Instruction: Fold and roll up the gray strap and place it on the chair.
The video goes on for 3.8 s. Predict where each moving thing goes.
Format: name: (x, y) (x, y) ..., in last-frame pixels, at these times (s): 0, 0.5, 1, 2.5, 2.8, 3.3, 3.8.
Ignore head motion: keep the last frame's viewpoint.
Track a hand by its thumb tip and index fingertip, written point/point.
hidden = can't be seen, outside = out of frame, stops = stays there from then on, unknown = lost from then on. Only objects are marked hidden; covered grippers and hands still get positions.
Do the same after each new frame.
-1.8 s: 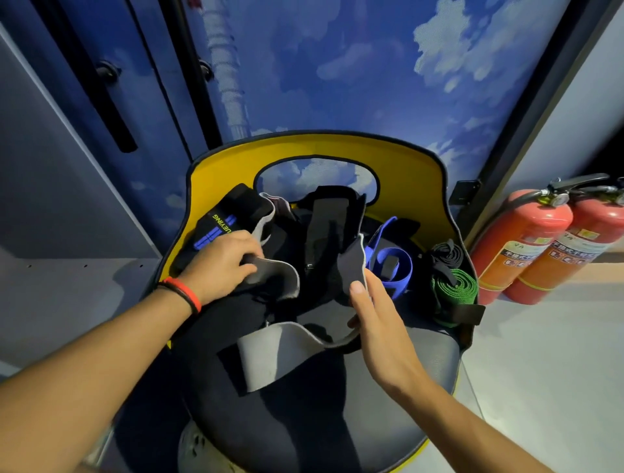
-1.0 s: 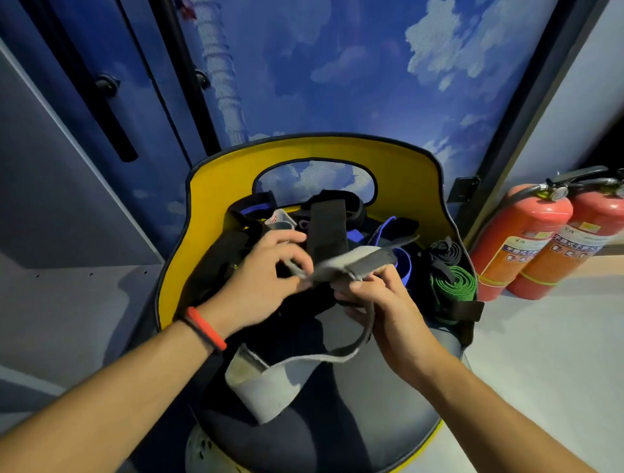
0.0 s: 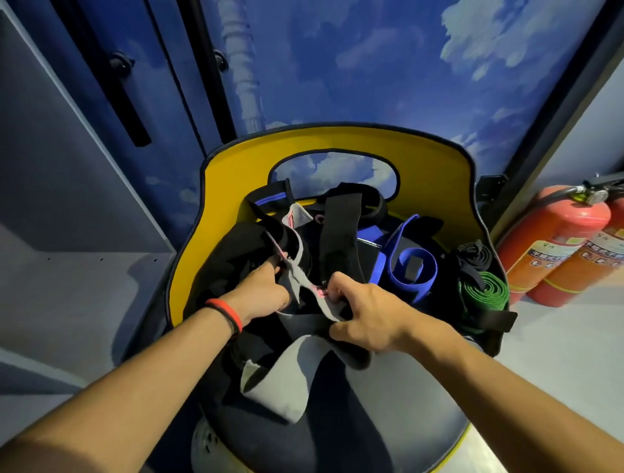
gray strap with black tab: (304, 336) (308, 296) (329, 316) (330, 322) (323, 291) (309, 342) (349, 401)
left hand: (282, 300)/(288, 259) (249, 283)/(279, 260) (300, 310)/(348, 261) (247, 257)/(240, 249) (192, 210)/(201, 192) (247, 268)/(246, 262) (365, 353)/(374, 326)
right hand: (328, 328)/(336, 300) (388, 247)/(383, 256) (359, 280)/(343, 280) (370, 245)/(369, 245) (379, 235)/(385, 244) (353, 259)/(356, 280) (361, 312)/(368, 300)

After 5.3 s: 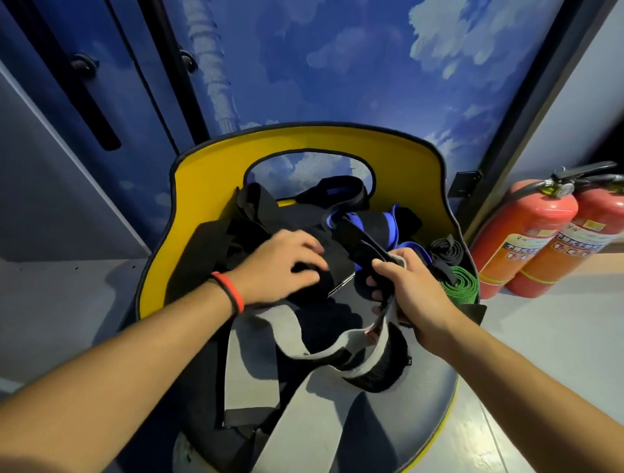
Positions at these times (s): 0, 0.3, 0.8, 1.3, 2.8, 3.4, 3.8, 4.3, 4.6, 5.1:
gray strap with black tab: (327, 371) (329, 369) (315, 370) (317, 403) (405, 387) (409, 381) (414, 385) (401, 383) (394, 401) (402, 381)
black strap with white label: (327, 261) (308, 254) (299, 247) stops
left hand: (318, 273)/(328, 266) (311, 292)/(314, 277) (306, 270)/(309, 267) (327, 270)/(345, 288) (372, 283)/(396, 265) (372, 280)/(399, 265) (385, 281)/(404, 267) (388, 291)/(396, 255) (384, 278)/(389, 255) (367, 279)/(376, 279)
right hand: (374, 260)/(375, 262) (367, 265)/(371, 267) (345, 246)/(357, 252) (355, 211)/(349, 245) (433, 301)/(425, 289) (427, 289)/(416, 285) (425, 286)/(416, 279) (403, 289)/(421, 275) (373, 320)/(391, 293) (399, 278)/(373, 276)

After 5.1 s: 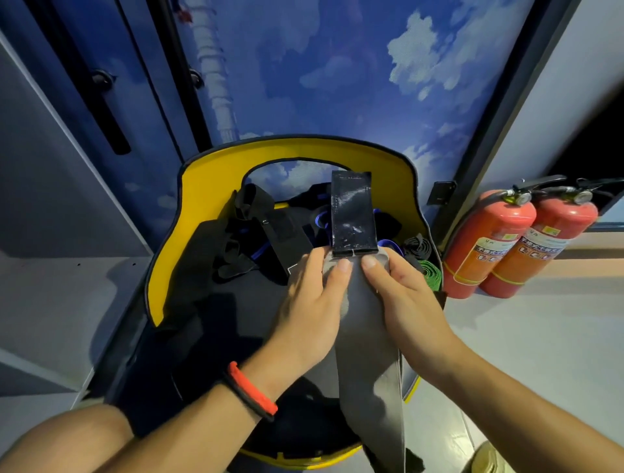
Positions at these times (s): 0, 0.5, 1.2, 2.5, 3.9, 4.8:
gray strap with black tab: (366, 336) (356, 327) (354, 297) (328, 287) (304, 320) (308, 306)
left hand: (340, 259)/(349, 260) (329, 246)/(324, 272) (314, 178)/(308, 209) (295, 219)/(295, 224) (284, 305)/(278, 317) (291, 310)/(292, 317)
right hand: (365, 259)/(346, 257) (356, 243)/(339, 248) (366, 257)/(350, 252) (326, 336)/(349, 314) (316, 362)/(324, 333) (321, 401)/(323, 380)

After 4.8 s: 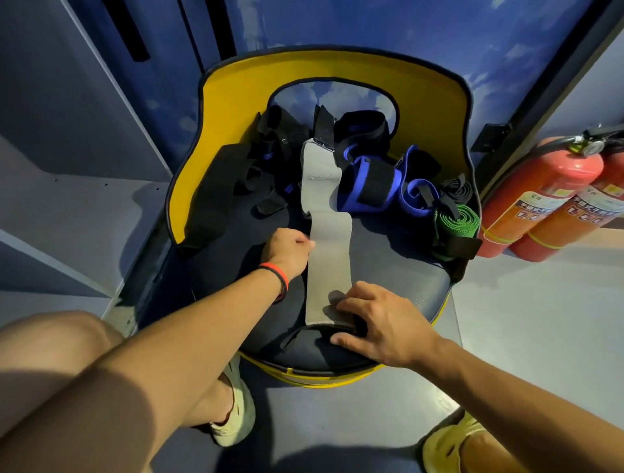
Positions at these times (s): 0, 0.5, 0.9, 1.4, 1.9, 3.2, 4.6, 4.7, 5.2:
left hand: (310, 243)/(312, 249) (334, 350)/(329, 338) (328, 348)/(324, 345) (328, 344)/(317, 347) (327, 350)/(317, 336) (319, 320)/(318, 321) (324, 320)/(318, 314) (322, 319)/(318, 321) (322, 312)/(310, 314)
right hand: (334, 328)/(337, 311) (339, 337)/(332, 329) (348, 343)/(338, 334) (347, 348)/(339, 333) (349, 330)/(342, 330) (351, 334)/(341, 313) (348, 317)/(346, 314) (348, 317)/(344, 313) (347, 335)/(340, 308)

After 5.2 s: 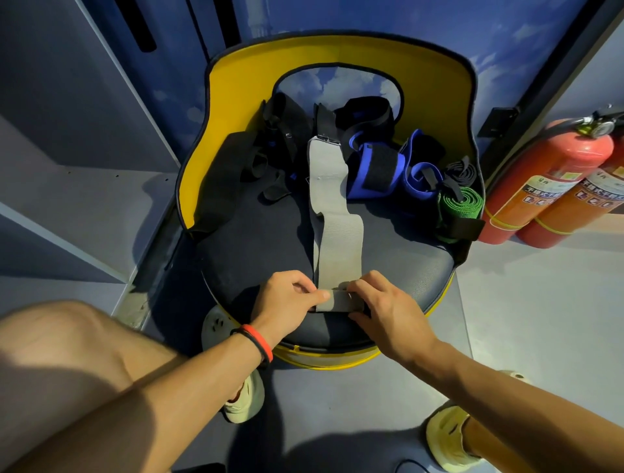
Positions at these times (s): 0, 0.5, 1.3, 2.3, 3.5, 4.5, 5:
left hand: (327, 291)/(316, 294) (329, 236)/(319, 234) (313, 242)/(309, 242) (316, 245)/(317, 244) (317, 244)/(317, 242) (328, 226)/(323, 245) (320, 221)/(314, 216)
right hand: (352, 314)/(345, 288) (350, 307)/(343, 280) (352, 295)/(333, 281) (338, 304)/(330, 287) (344, 291)/(334, 278) (348, 302)/(332, 282) (346, 293)/(334, 276)

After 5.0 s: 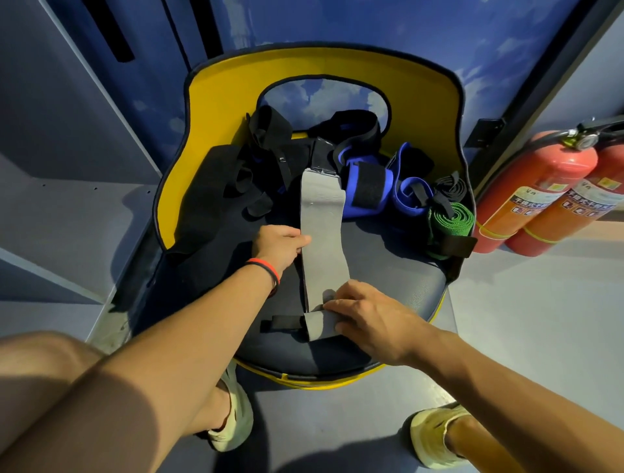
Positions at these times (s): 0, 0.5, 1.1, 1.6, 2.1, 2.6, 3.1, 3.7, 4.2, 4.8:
gray strap with black tab: (324, 256) (322, 253) (324, 255) (328, 257) (327, 261) (322, 267) (318, 272) (322, 274) (322, 271) (319, 279)
left hand: (308, 239)/(302, 233) (306, 238)/(298, 231) (329, 330)/(323, 303) (336, 326)/(326, 306) (333, 303)/(305, 302) (324, 292)/(296, 305) (321, 294)/(294, 306) (314, 299)/(292, 301) (316, 311)/(308, 291) (330, 314)/(307, 289)
right hand: (336, 318)/(322, 299) (336, 309)/(329, 296) (344, 336)/(334, 300) (334, 328)/(334, 302) (337, 305)/(354, 298) (343, 324)/(356, 279) (328, 341)/(328, 297) (331, 327)/(334, 311) (328, 312)/(346, 288) (331, 284)/(352, 311)

